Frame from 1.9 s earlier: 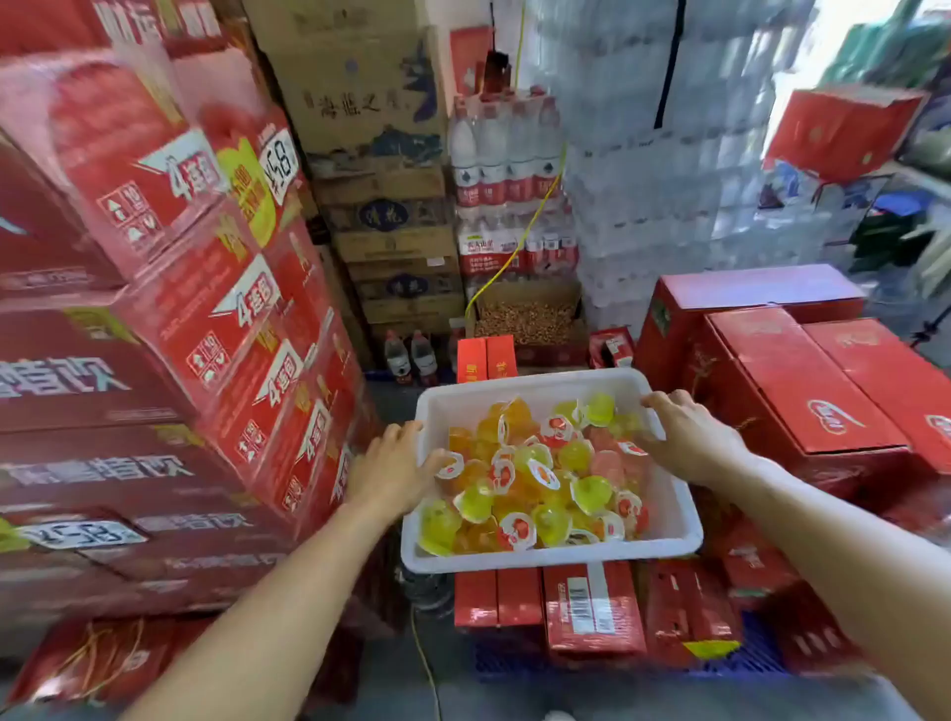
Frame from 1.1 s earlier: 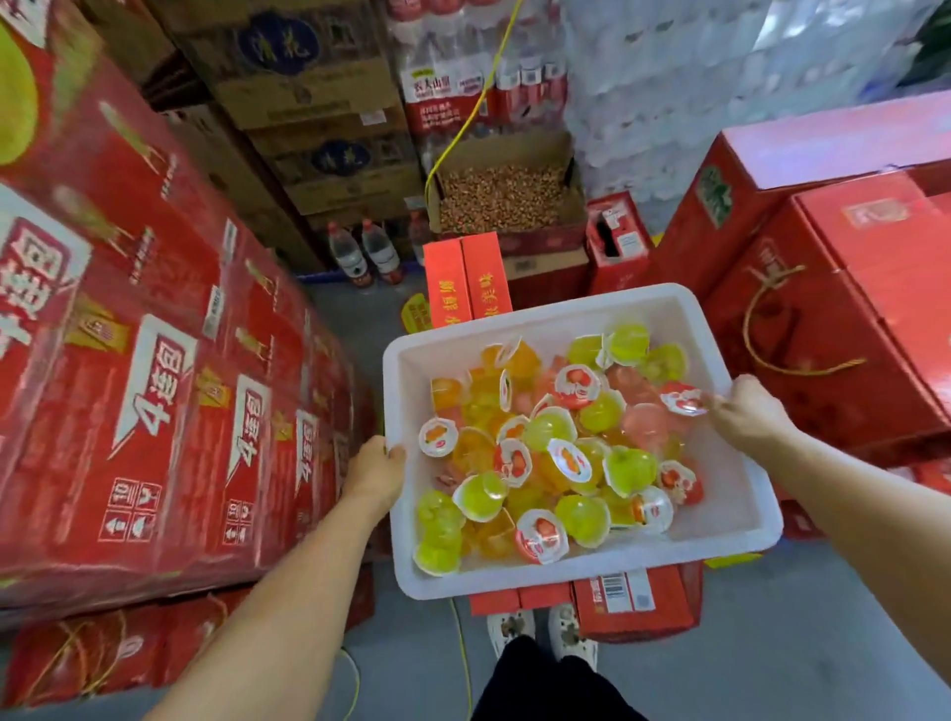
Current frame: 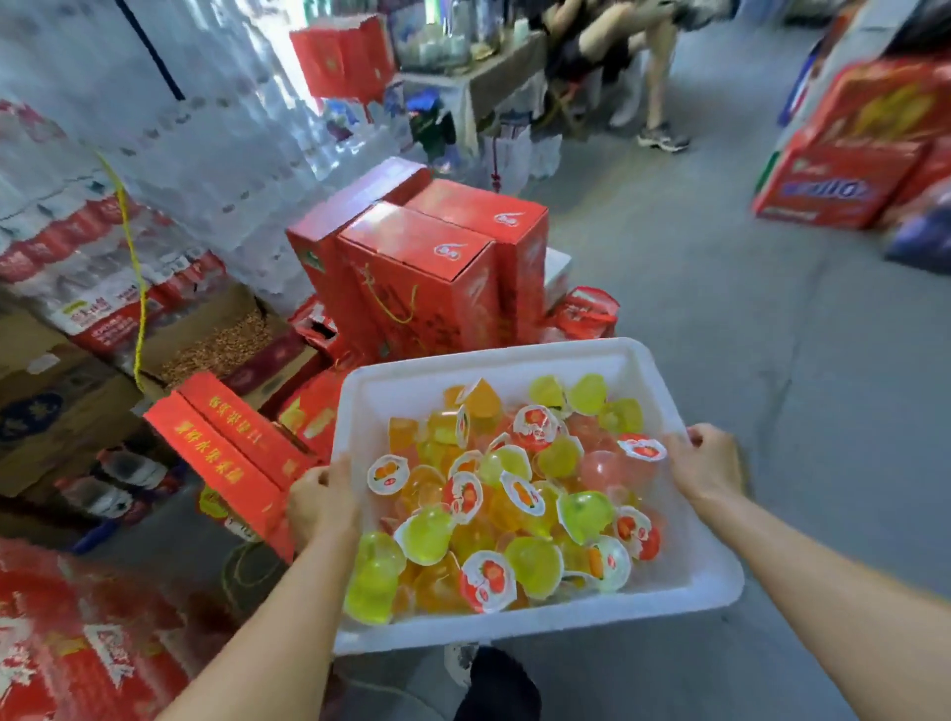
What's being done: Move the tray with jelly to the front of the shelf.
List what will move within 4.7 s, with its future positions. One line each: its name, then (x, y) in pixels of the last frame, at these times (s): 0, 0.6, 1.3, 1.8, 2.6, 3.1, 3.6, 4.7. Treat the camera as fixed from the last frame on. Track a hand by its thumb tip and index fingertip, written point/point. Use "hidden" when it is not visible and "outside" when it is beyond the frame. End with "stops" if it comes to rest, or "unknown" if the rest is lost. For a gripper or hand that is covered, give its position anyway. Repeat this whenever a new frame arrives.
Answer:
white plastic tray of jelly cups: (520, 495) outside hidden hidden hidden hidden hidden hidden
left hand: (343, 453)/(350, 485) (886, 498)/(874, 547) outside unknown
right hand: (669, 429)/(677, 459) outside unknown

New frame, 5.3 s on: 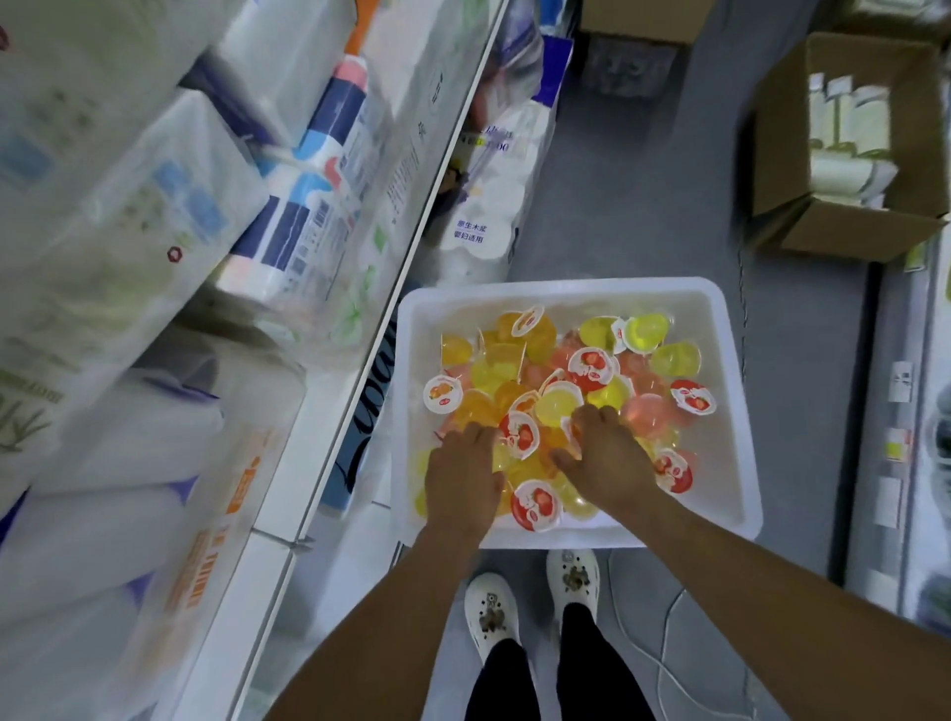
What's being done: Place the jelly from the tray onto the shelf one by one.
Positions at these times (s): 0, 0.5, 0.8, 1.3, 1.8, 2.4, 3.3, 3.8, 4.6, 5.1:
yellow-green jelly cup: hidden (431, 515) (364, 679) hidden hidden hidden hidden hidden hidden hidden
orange jelly cup: hidden (554, 488) (464, 655) hidden hidden hidden hidden hidden hidden hidden
left hand: (510, 458)/(498, 422) (426, 490)/(406, 481) (343, 681)/(339, 639) unknown
right hand: (549, 448)/(576, 420) (511, 501)/(555, 456) (408, 698)/(458, 613) unknown

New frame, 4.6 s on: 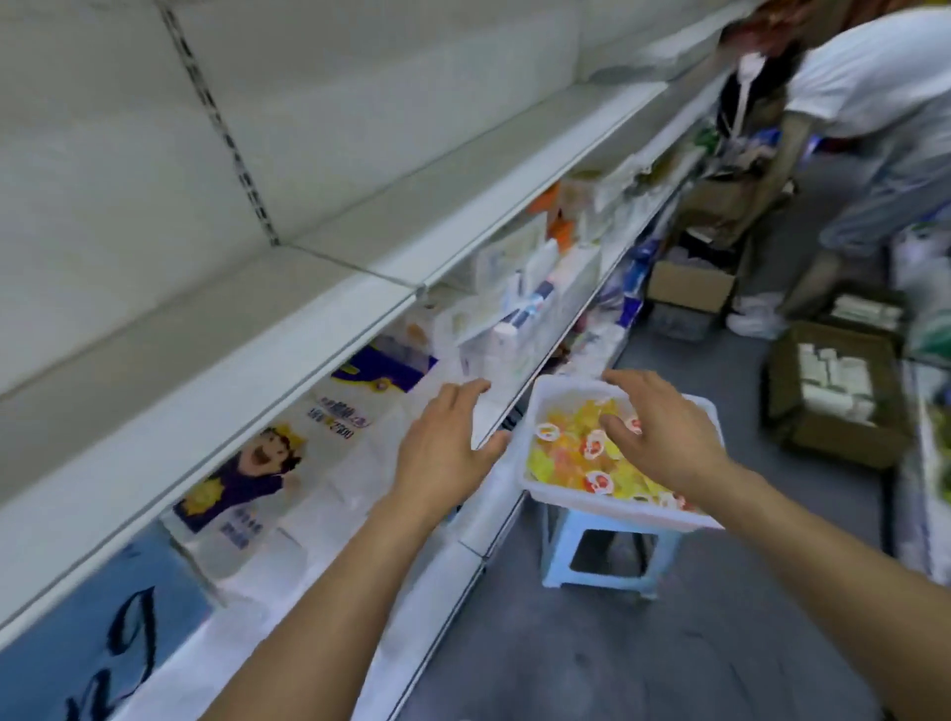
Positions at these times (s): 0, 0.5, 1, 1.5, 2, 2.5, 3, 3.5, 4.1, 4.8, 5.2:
yellow-green jelly cup: hidden hidden hidden (546, 438) (527, 440) (345, 520) outside hidden hidden hidden hidden
pink jelly cup with red lid: (599, 482) (599, 482) (595, 470) (591, 459) (594, 439) (426, 485) outside outside hidden outside outside
left hand: (506, 428)/(486, 379) (558, 424)/(548, 418) (554, 470)/(544, 450) (564, 440)/(545, 432) (545, 448)/(533, 428) (380, 525)/(342, 506) outside unknown
right hand: (602, 414)/(605, 372) (622, 451)/(623, 437) (584, 475)/(596, 473) (588, 450)/(602, 446) (577, 438)/(586, 416) (399, 490)/(392, 452) outside unknown

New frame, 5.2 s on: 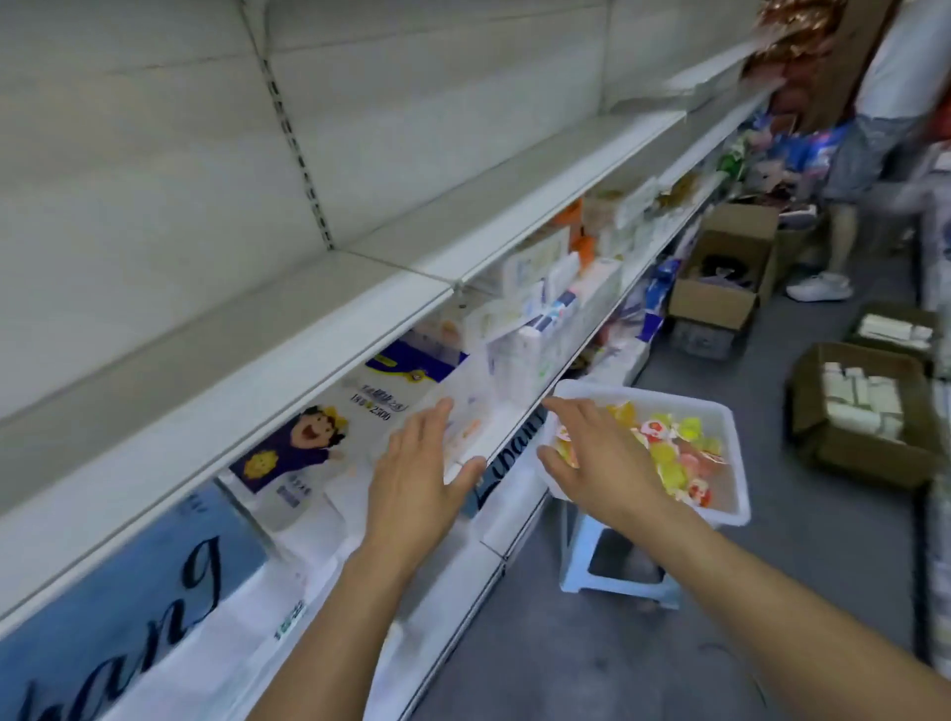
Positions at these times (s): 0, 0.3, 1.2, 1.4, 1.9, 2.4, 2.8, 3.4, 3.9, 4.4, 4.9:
pink jelly cup with red lid: (612, 443) (612, 443) (612, 443) (613, 442) (592, 412) (450, 439) (107, 510) outside outside outside outside
yellow-green jelly cup: (633, 443) (633, 443) (633, 443) (632, 442) (635, 424) (513, 437) (240, 451) outside outside outside outside
left hand: (482, 453)/(448, 394) (590, 428)/(573, 388) (623, 448)/(605, 433) (621, 445)/(608, 442) (608, 425)/(593, 404) (477, 448)/(466, 431) (167, 503)/(138, 465) outside outside outside outside
right hand: (542, 443)/(545, 396) (657, 444)/(659, 420) (639, 447)/(633, 430) (632, 444)/(634, 427) (620, 432)/(635, 411) (501, 417)/(510, 428) (205, 463)/(252, 424) outside outside outside outside

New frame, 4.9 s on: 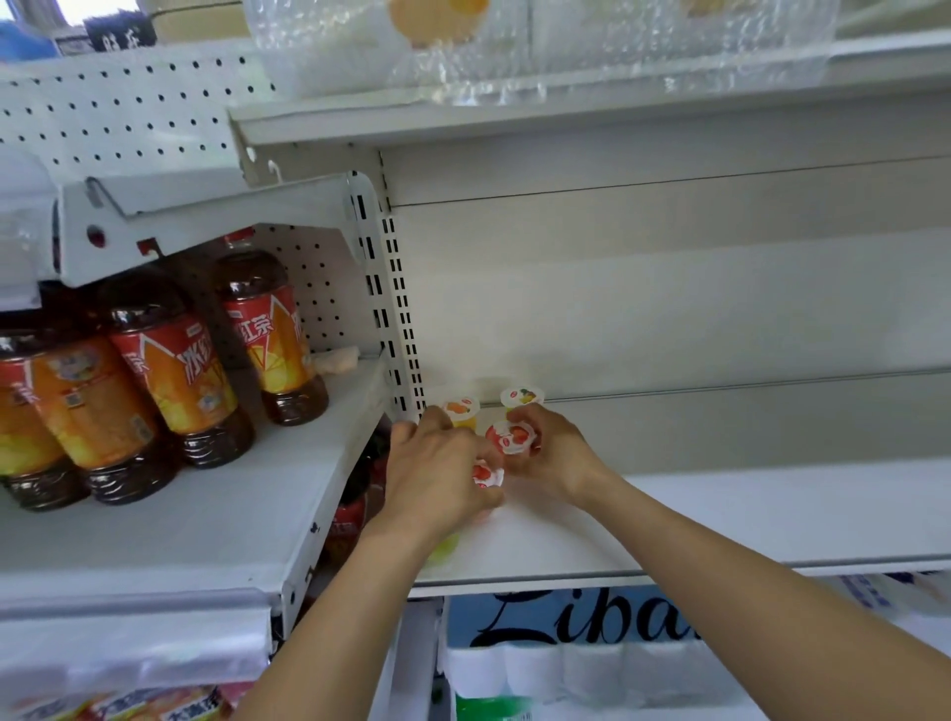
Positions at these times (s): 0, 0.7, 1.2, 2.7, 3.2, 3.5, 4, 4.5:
yellow-green jelly cup: outside outside outside outside outside outside (908, 586) (515, 489)
yellow-green jelly cup: hidden hidden hidden outside outside outside outside (571, 494)
left hand: (511, 480)/(504, 450) (889, 556)/(823, 465) outside outside outside outside outside/(916, 556) (548, 507)/(513, 470)
right hand: (493, 465)/(507, 421) (922, 549)/(913, 491) outside outside outside outside outside (554, 516)/(576, 466)

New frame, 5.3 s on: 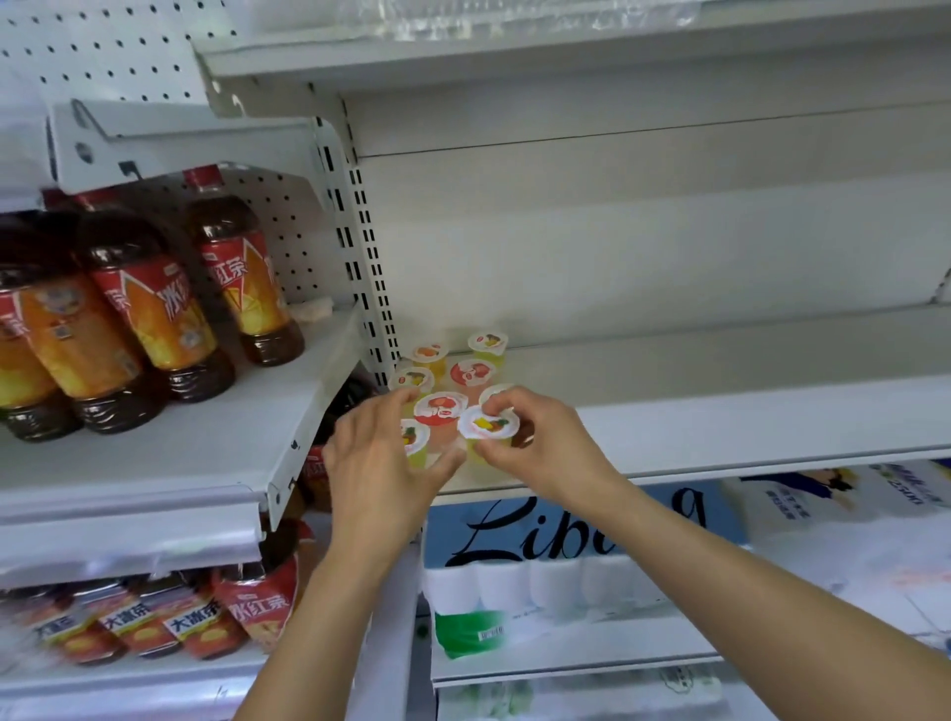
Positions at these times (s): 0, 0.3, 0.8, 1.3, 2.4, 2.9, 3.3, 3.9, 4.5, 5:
yellow-green jelly cup: (489, 427) (482, 437) hidden hidden hidden hidden hidden hidden hidden (638, 457)
left hand: (460, 451)/(414, 392) (424, 461)/(413, 431) (594, 450)/(553, 391) outside outside outside outside outside outside outside
right hand: (475, 442)/(482, 414) (470, 448)/(478, 419) (644, 468)/(640, 424) outside outside outside outside outside outside outside

